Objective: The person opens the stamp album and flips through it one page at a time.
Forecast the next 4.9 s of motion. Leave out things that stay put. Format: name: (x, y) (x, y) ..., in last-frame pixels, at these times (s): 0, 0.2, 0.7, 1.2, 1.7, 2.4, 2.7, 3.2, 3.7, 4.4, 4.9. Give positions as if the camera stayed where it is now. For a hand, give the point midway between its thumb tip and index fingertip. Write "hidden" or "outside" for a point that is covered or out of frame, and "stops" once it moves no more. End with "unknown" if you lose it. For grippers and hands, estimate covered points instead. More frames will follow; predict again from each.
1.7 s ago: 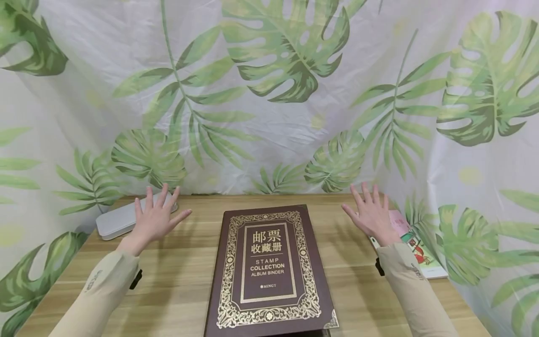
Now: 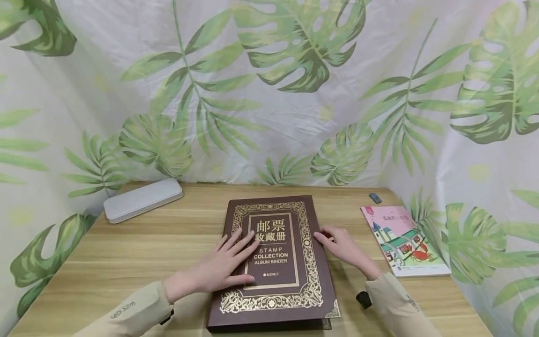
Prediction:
brown stamp album: (272, 259) (272, 259) (268, 255) (258, 260) (251, 261) (246, 264) (235, 264) (223, 264) (216, 265) (221, 270) (223, 269)
left hand: (248, 257) (249, 261) (241, 255) (232, 231) (228, 184) (205, 177) (180, 178) (132, 185) (104, 215) (131, 257) (189, 273)
right hand: (305, 236) (303, 232) (297, 213) (270, 202) (233, 198) (227, 204) (256, 211) (279, 225) (283, 231) (292, 231) (292, 231)

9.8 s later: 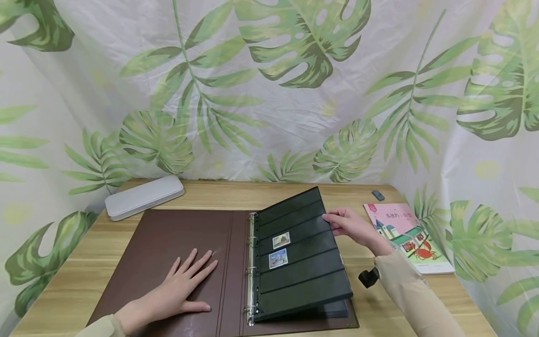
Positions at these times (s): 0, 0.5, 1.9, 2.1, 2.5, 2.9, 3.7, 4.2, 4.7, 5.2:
right hand: (312, 220) (304, 205) (264, 191) (255, 195) (233, 219) (217, 235) (218, 250) (276, 228) (299, 230) (301, 230)

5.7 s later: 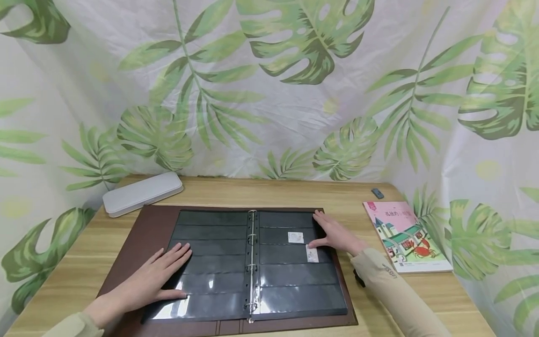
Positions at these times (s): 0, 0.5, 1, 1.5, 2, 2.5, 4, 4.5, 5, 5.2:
left hand: (182, 271) (183, 271) (183, 270) (183, 271) (183, 271) (182, 272) (182, 272) (204, 255) (254, 225) (261, 215)
right hand: (301, 228) (300, 228) (299, 228) (298, 232) (305, 222) (315, 232) (307, 200) (294, 195) (285, 192) (275, 192)

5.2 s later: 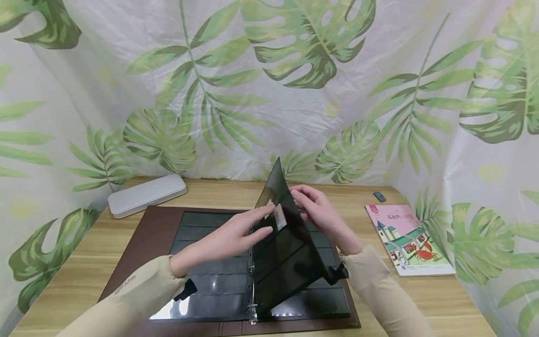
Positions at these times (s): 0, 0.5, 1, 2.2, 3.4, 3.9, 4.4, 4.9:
left hand: (264, 216) (245, 201) (204, 208) (158, 254) (176, 262) (179, 265) (179, 266) unknown
right hand: (278, 194) (246, 212) (217, 234) (292, 226) (304, 229) stops

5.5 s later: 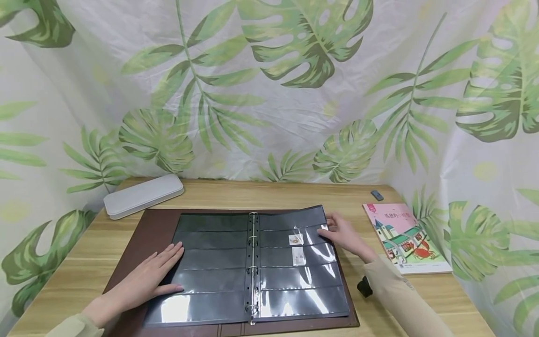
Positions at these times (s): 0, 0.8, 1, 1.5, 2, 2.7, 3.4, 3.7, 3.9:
left hand: (177, 267) (176, 267) (176, 267) (176, 267) (176, 267) (234, 227) (265, 212) (250, 208) (233, 207)
right hand: (310, 223) (316, 225) (315, 218) (306, 206) (302, 194) (281, 187) (257, 189) (249, 198) (248, 206)

